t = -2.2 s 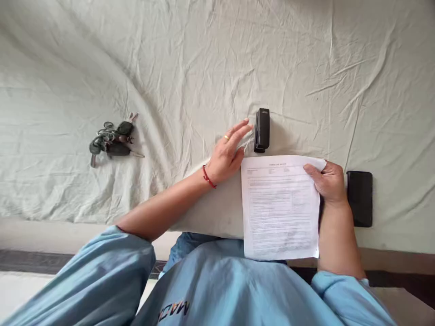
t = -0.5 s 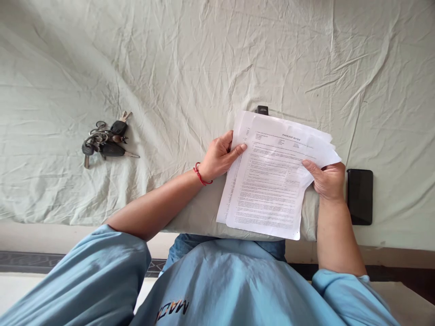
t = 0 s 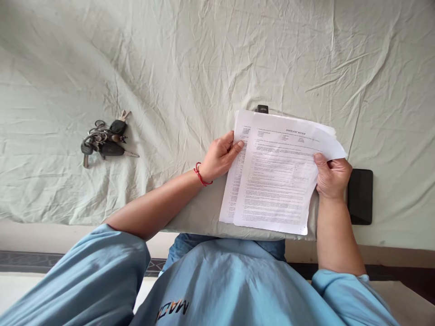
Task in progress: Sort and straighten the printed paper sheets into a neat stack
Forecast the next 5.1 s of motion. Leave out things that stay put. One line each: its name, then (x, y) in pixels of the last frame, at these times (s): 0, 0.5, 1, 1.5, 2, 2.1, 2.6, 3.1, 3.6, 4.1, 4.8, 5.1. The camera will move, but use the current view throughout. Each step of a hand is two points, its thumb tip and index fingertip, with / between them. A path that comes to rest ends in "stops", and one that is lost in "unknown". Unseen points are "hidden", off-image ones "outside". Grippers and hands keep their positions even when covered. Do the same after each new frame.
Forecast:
stack of printed white paper sheets: (275, 173) (277, 173) (276, 177) (275, 179) (272, 178) (272, 178) (274, 179) (281, 192) (281, 192) (281, 192) (280, 196) (280, 198)
left hand: (247, 142)/(236, 149) (247, 139)/(232, 153) (248, 144)/(229, 160) (248, 143)/(231, 162) (246, 143)/(236, 158) (247, 144)/(236, 158) (249, 145)/(235, 160) (252, 144)/(246, 148) (251, 148)/(248, 149) (250, 148)/(247, 150) (242, 151)/(244, 147) (240, 153)/(242, 145)
right hand: (313, 154)/(315, 152) (312, 153)/(322, 153) (307, 155)/(323, 156) (304, 156)/(317, 157) (305, 155)/(309, 157) (307, 153)/(314, 151) (315, 155)/(310, 161) (310, 156)/(309, 164) (317, 152)/(315, 160) (317, 151)/(316, 161) (304, 154)/(311, 168) (305, 156)/(311, 168)

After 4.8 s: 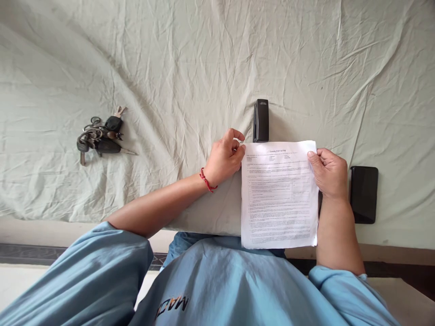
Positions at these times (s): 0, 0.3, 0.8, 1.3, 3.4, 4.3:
stack of printed white paper sheets: (280, 195) (280, 196) (280, 193) (280, 192) (277, 175) (278, 171)
left hand: (241, 148)/(243, 144) (240, 150)/(241, 142) (236, 148)/(254, 135) (236, 152)/(265, 143) (253, 147)/(233, 151) (248, 137)/(233, 147)
right hand: (305, 151)/(312, 166) (306, 153)/(313, 166) (310, 151)/(311, 161) (310, 150)/(312, 160) (304, 155)/(306, 151) (316, 151)/(315, 148)

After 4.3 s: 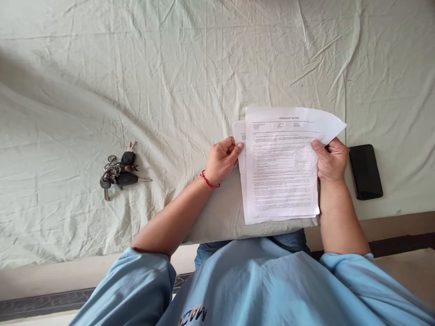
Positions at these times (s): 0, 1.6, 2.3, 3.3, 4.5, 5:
stack of printed white paper sheets: (281, 167) (287, 164) (287, 162) (281, 167) (280, 170) (282, 176)
left hand: (248, 142)/(235, 155) (250, 147)/(243, 153) (254, 149)/(244, 159) (241, 138)/(235, 160) (247, 143)/(236, 161) (250, 145)/(237, 166)
right hand: (311, 140)/(310, 138) (310, 138)/(313, 139) (314, 136)/(315, 135) (305, 143)/(312, 150) (309, 137)/(308, 132) (317, 136)/(316, 149)

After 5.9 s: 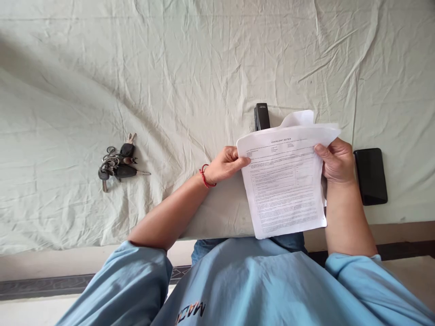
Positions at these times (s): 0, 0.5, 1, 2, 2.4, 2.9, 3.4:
stack of printed white paper sheets: (284, 181) (286, 181) (284, 195) (274, 199) (272, 201) (271, 201) (274, 197)
left hand: (254, 160)/(240, 170) (252, 166)/(245, 169) (257, 152)/(253, 139) (252, 150)/(255, 153) (251, 150)/(255, 142) (251, 150)/(257, 146) (256, 154)/(255, 140)
right hand: (313, 146)/(315, 139) (311, 141)/(311, 138) (304, 148)/(302, 151) (297, 144)/(298, 150) (297, 148)/(298, 153) (296, 146)/(294, 149) (291, 148)/(289, 150)

